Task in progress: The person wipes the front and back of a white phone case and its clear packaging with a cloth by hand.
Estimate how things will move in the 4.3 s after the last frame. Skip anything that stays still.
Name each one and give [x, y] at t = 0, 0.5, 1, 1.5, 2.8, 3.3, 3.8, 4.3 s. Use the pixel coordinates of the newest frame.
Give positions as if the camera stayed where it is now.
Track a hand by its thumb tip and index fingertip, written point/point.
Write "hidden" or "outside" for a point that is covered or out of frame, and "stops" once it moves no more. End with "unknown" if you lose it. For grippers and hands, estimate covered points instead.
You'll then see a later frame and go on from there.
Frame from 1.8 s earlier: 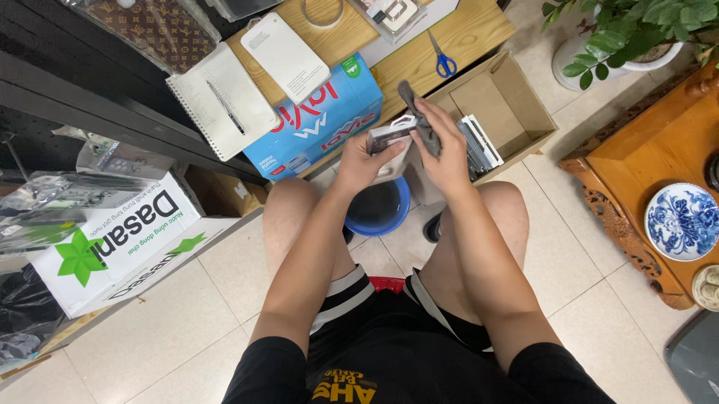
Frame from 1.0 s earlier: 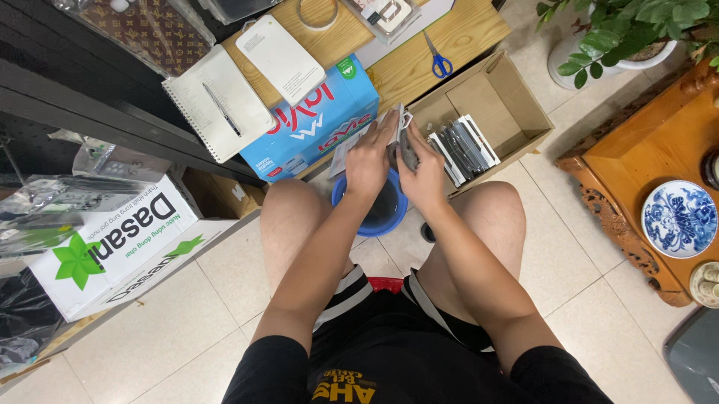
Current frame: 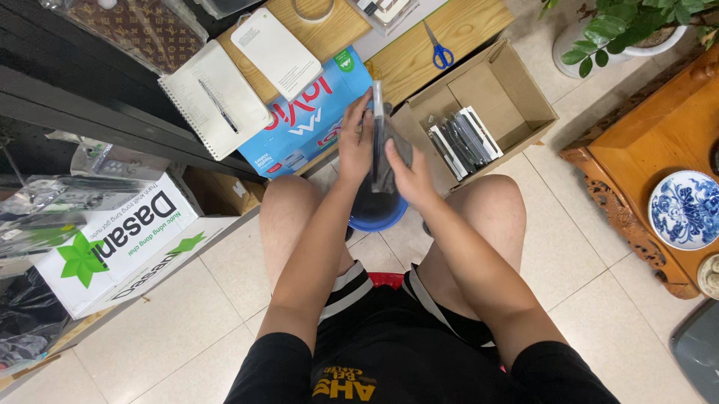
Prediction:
white phone case in clear packaging: [379, 135] [375, 134] [390, 140] [396, 140] [392, 139] [398, 139] [371, 131] [371, 141]
gray cloth: [392, 154] [433, 118] [412, 112] [406, 116] [412, 115] [415, 123] [411, 142] [451, 114]
left hand: [368, 113]/[364, 89] [384, 129]/[372, 88] [398, 168]/[401, 112] [411, 179]/[394, 108] [404, 160]/[403, 112] [417, 168]/[397, 104] [405, 147]/[372, 92] [390, 131]/[384, 105]
right hand: [387, 131]/[382, 123] [459, 91]/[446, 106] [400, 135]/[406, 93] [403, 151]/[400, 101] [414, 123]/[410, 95] [402, 136]/[402, 115] [392, 135]/[397, 124] [458, 92]/[453, 95]

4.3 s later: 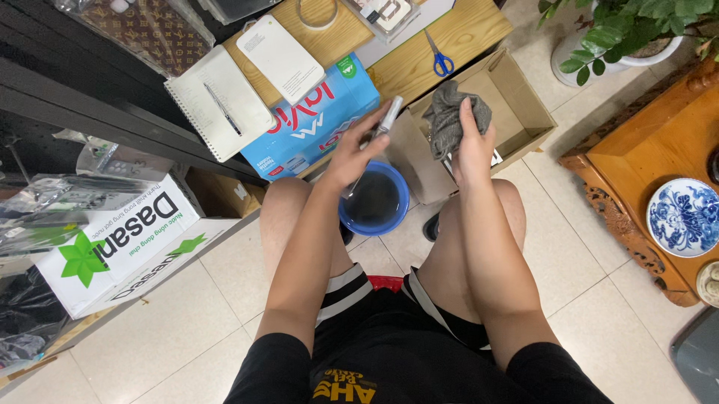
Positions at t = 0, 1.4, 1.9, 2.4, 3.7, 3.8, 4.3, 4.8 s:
white phone case in clear packaging: [373, 144] [374, 156] [365, 156] [362, 158] [381, 137] [387, 130] [380, 159] [341, 118]
gray cloth: [452, 118] [407, 152] [424, 121] [415, 141] [440, 133] [437, 126] [383, 123] [396, 175]
left hand: [392, 133]/[386, 108] [359, 108]/[360, 111] [393, 130]/[374, 116] [399, 141]/[383, 125] [403, 164]/[388, 102] [403, 152]/[379, 104] [366, 115]/[387, 118] [302, 92]/[359, 89]
right hand: [458, 96]/[454, 99] [384, 154]/[392, 127] [409, 122]/[419, 116] [401, 145]/[411, 142] [426, 104]/[427, 115] [444, 92]/[443, 105] [386, 157]/[373, 119] [387, 151]/[389, 140]

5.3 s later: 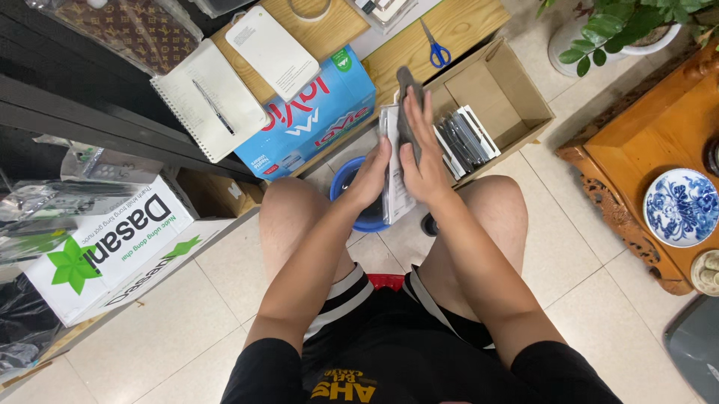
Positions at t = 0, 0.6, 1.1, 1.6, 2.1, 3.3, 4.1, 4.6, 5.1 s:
white phone case in clear packaging: [393, 165] [343, 115] [391, 160] [332, 118] [345, 131] [337, 126] [333, 128] [362, 138] [357, 143]
gray cloth: [409, 110] [419, 162] [430, 113] [389, 157] [378, 155] [402, 158] [350, 147] [423, 129] [380, 134]
left hand: [402, 126]/[402, 127] [313, 97]/[322, 91] [399, 136]/[378, 119] [328, 96]/[304, 85] [340, 99]/[327, 90] [310, 89]/[342, 91] [314, 100]/[336, 96] [348, 106]/[362, 104] [349, 117]/[365, 107]
right hand: [409, 142]/[405, 99] [447, 139]/[426, 138] [423, 123]/[434, 92] [375, 157]/[373, 143] [378, 146]/[382, 139] [422, 133]/[402, 131] [361, 183]/[341, 153] [453, 106]/[423, 97] [381, 154]/[379, 114]

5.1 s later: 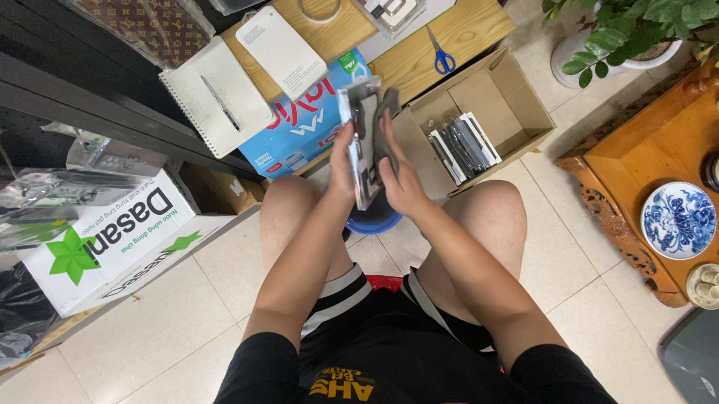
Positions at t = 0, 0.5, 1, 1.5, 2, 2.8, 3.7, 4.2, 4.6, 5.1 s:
white phone case in clear packaging: [362, 143] [334, 114] [397, 153] [341, 114] [373, 133] [331, 115] [334, 121] [394, 152] [360, 147] [352, 118]
gray cloth: [385, 135] [408, 147] [437, 109] [388, 155] [410, 139] [378, 179] [348, 146] [456, 108] [375, 121] [422, 123]
left hand: [355, 117]/[371, 108] [291, 95]/[320, 79] [406, 129]/[377, 94] [335, 94]/[301, 77] [376, 113]/[359, 84] [313, 86]/[321, 82] [319, 95]/[334, 90] [375, 125]/[394, 128] [330, 110]/[352, 106] [312, 101]/[333, 92]
right hand: [386, 154]/[384, 115] [428, 113]/[422, 116] [432, 119]/[448, 87] [378, 162]/[381, 128] [426, 105]/[425, 104] [393, 158]/[395, 158] [358, 191]/[339, 161] [467, 111]/[449, 98] [379, 167]/[368, 132] [462, 121]/[437, 108]

